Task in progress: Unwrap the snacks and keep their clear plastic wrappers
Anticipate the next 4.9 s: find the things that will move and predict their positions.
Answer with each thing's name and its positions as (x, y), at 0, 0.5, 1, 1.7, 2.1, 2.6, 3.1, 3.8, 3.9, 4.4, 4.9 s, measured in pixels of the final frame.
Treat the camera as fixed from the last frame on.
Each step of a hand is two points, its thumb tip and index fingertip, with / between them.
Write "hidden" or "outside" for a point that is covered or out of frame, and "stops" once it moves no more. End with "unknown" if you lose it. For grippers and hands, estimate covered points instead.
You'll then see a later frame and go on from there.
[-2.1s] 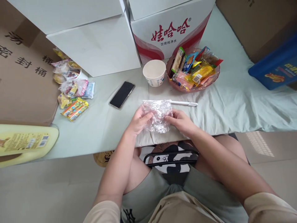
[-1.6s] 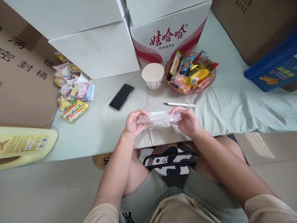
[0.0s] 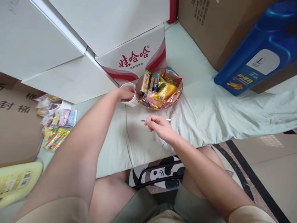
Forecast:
clear plastic wrapper: (57, 140) (57, 140) (66, 139) (129, 137) (131, 137) (127, 132) (119, 130) (111, 130) (108, 129) (131, 135) (131, 134)
bunch of yellow snack bars: (57, 140) (57, 140) (66, 139) (129, 137) (132, 136) (128, 132) (120, 130) (112, 129) (109, 129) (128, 133) (133, 136)
white craft knife: (161, 120) (161, 120) (161, 120) (161, 120) (161, 120) (156, 122) (150, 123) (132, 142) (134, 140) (152, 126) (130, 144)
left hand: (137, 94)/(134, 88) (67, 123)/(63, 125) (72, 143)/(62, 143) (116, 132)/(138, 130) (131, 138)/(133, 128) (131, 139)/(114, 122) (123, 134)/(121, 133) (111, 134)/(111, 133) (105, 132)/(106, 130) (129, 136)/(122, 125) (110, 132)/(110, 134)
right hand: (146, 123)/(146, 127) (143, 142)/(146, 144) (140, 147)/(144, 148) (138, 143)/(141, 143) (137, 139)/(140, 141) (149, 132)/(146, 129) (147, 128)/(147, 131) (135, 141)/(142, 149) (139, 139)/(144, 148) (159, 125)/(158, 117) (153, 127)/(150, 125)

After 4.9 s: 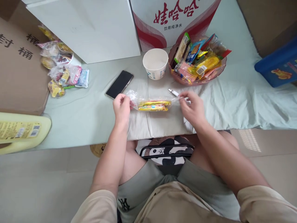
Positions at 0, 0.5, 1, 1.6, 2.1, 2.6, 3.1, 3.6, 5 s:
clear plastic wrapper: (152, 103) (154, 109) (150, 107) (149, 110) (152, 112) (154, 111) (151, 109) stops
bunch of yellow snack bars: (154, 106) (157, 111) (154, 107) (153, 111) (154, 111) (158, 113) (156, 112) (164, 111) (188, 62)
left hand: (129, 97)/(128, 100) (142, 103)/(141, 104) (133, 97)/(132, 100) (136, 95)/(135, 97) (138, 97)/(138, 100) (150, 115)/(149, 93) (149, 114)/(143, 115) (141, 111)/(135, 105) (136, 106)/(132, 100)
right hand: (181, 99)/(177, 98) (169, 110)/(163, 103) (171, 109)/(170, 114) (166, 117)/(166, 119) (167, 120)/(164, 119) (165, 117)/(157, 102) (163, 116)/(158, 108) (163, 113)/(161, 107) (200, 60)/(199, 51)

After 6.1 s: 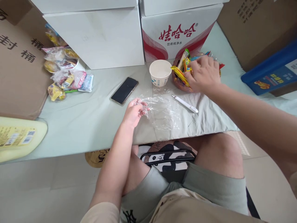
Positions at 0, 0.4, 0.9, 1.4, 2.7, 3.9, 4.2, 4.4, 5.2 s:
clear plastic wrapper: (161, 113) (161, 112) (160, 113) (155, 108) (158, 111) (154, 119) (154, 125) (157, 128) (166, 117)
bunch of yellow snack bars: (183, 72) (185, 68) (189, 69) stops
left hand: (143, 109)/(138, 104) (144, 109)/(140, 104) (143, 109)/(139, 104) (136, 115)/(130, 103) (137, 107)/(133, 110) (133, 117)/(128, 109) (136, 116)/(135, 108) (142, 117)/(141, 110) (164, 114)/(164, 111)
right hand: (183, 73)/(188, 69) (183, 78)/(185, 75) (175, 107)/(173, 103) (177, 121)/(175, 122) (185, 106)/(186, 104) (178, 116)/(174, 112) (181, 127)/(171, 112) (178, 132)/(173, 114) (171, 110)/(174, 111)

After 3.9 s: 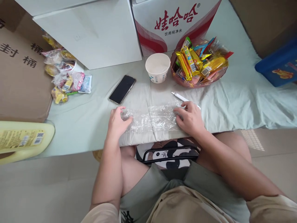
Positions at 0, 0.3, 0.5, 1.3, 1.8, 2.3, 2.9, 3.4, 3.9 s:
clear plastic wrapper: (152, 118) (153, 125) (155, 128) (164, 117) (159, 119) (163, 120) (161, 116) (164, 118) (170, 105)
left hand: (131, 117)/(125, 109) (134, 116)/(133, 108) (139, 117)/(138, 110) (162, 114)/(162, 110) (148, 111)/(147, 111) (153, 114)/(152, 111) (157, 111)/(157, 108) (149, 110)/(151, 116) (151, 106)/(146, 102)
right hand: (178, 114)/(173, 110) (182, 126)/(170, 111) (177, 132)/(172, 113) (169, 110)/(172, 110) (168, 115)/(164, 105) (176, 111)/(169, 101) (169, 112)/(168, 109) (184, 106)/(177, 115) (180, 106)/(182, 104)

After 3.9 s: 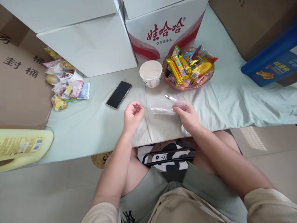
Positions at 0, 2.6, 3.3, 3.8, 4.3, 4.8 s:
clear plastic wrapper: (165, 108) (151, 79) stops
pink and white snack pack: (76, 89) (76, 89) (73, 91) (101, 100) (152, 118) (155, 120)
clear plastic wrapper: (76, 89) (76, 89) (73, 91) (101, 100) (152, 118) (155, 120)
left hand: (145, 110)/(140, 106) (84, 107)/(76, 102) (79, 100)/(75, 99) (91, 101)/(91, 100) unknown
right hand: (173, 108)/(175, 107) (160, 124)/(156, 123) (158, 124)/(158, 125) (159, 125)/(157, 125) (161, 122)/(156, 114) (161, 124)/(159, 124)

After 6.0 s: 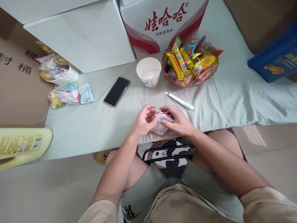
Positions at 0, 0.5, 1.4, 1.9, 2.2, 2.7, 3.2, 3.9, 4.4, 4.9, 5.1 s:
white craft knife: (180, 101) (180, 101) (180, 101) (180, 101) (179, 100) (158, 110) (170, 104) (177, 103) stops
pink and white snack pack: (161, 123) (162, 104) (161, 111) (160, 110) (135, 101) (149, 104) (129, 101) (155, 112) (158, 111) stops
clear plastic wrapper: (161, 123) (162, 104) (161, 111) (160, 110) (135, 102) (149, 105) (129, 101) (152, 111) (154, 112) (155, 115) (154, 124)
left hand: (160, 120)/(155, 109) (156, 110)/(153, 102) (163, 120)/(157, 107) (162, 118)/(156, 105) (141, 106)/(130, 99) (156, 112)/(146, 104) (134, 103)/(120, 95) (146, 110)/(138, 101) (135, 111)/(136, 107) (125, 121)/(134, 126) (128, 113)/(133, 118)
right hand: (161, 121)/(159, 112) (167, 109)/(170, 107) (164, 110)/(167, 104) (169, 108)/(169, 104) (180, 103)/(180, 100) (160, 115)/(158, 114) (171, 107)/(169, 106) (164, 116)/(162, 105) (182, 109)/(176, 99) (176, 122)/(173, 124) (172, 121)/(168, 120)

